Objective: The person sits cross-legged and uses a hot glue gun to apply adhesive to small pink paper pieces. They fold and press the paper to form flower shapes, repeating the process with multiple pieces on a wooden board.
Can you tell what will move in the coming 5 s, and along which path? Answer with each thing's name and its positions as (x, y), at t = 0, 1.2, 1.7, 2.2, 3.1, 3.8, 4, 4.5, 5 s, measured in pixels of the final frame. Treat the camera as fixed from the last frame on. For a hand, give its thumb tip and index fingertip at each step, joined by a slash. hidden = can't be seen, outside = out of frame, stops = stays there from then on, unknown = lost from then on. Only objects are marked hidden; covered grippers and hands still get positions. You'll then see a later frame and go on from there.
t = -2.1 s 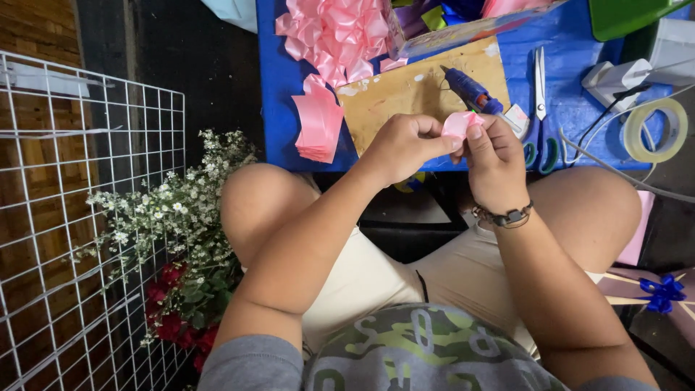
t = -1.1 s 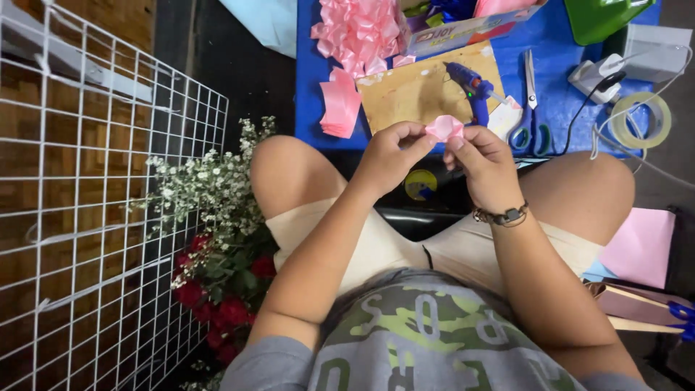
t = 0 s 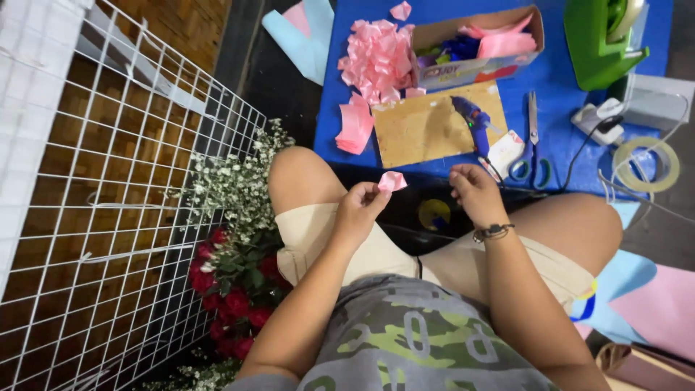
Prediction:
flat pink ribbon piece: hidden hidden hidden (354, 125) (413, 123) (416, 128) stops
blue hot glue gun: (471, 115) (471, 115) (471, 115) (471, 115) (474, 114) (447, 121) (445, 120) (447, 123) (446, 128)
left hand: (388, 192)/(382, 193) (379, 70)/(377, 72) (353, 121)/(337, 106) (344, 118)/(341, 105) (411, 131)/(411, 121) (418, 145)/(414, 115) (415, 136)/(414, 114) stops
right hand: (453, 176)/(452, 172) (449, 179)/(447, 177) (463, 165)/(456, 169) (462, 166)/(457, 171) (467, 131)/(478, 130) (445, 140)/(468, 151) (440, 137)/(463, 148) (445, 139)/(469, 145) (442, 144)/(465, 146)

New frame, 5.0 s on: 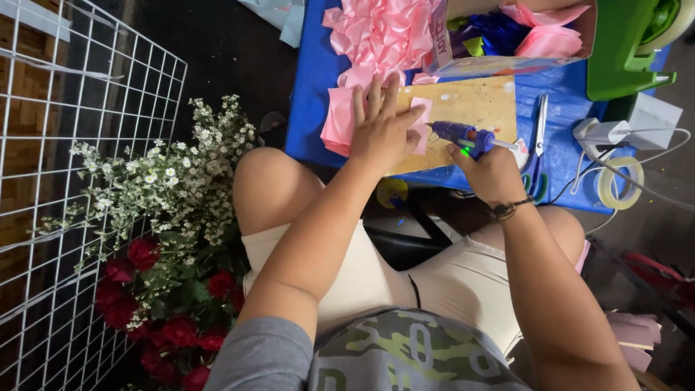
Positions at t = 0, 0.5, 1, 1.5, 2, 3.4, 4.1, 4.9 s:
blue hot glue gun: (462, 136) (460, 146) (459, 160) (504, 121) (480, 141) (468, 144) (462, 154) (493, 123)
left hand: (416, 136)/(422, 109) (417, 136)/(425, 107) (413, 136)/(425, 108) (410, 114)/(417, 101) (417, 131)/(421, 114) (414, 142)/(419, 118) (416, 146)/(421, 118) (412, 122)/(409, 109)
right hand: (448, 149)/(469, 151) (450, 159)/(466, 160) (450, 173)/(468, 169) (495, 138)/(498, 142) (470, 157)/(478, 178) (458, 160)/(476, 182) (450, 162)/(470, 177) (477, 140)/(486, 138)

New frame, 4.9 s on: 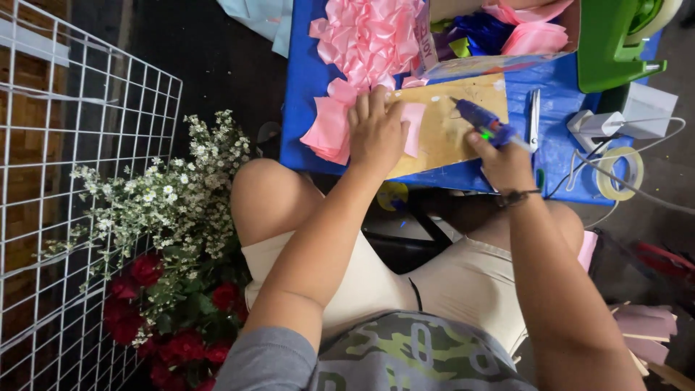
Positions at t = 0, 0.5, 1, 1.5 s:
flat pink ribbon piece: (412, 128) (415, 148) (412, 163) (406, 158)
left hand: (403, 124)/(399, 112) (420, 129)/(426, 121) (418, 151)/(425, 142) (407, 143)/(412, 147)
right hand: (470, 138)/(479, 135) (459, 165)/(506, 131) (434, 157)/(431, 146) (429, 154)/(424, 150)

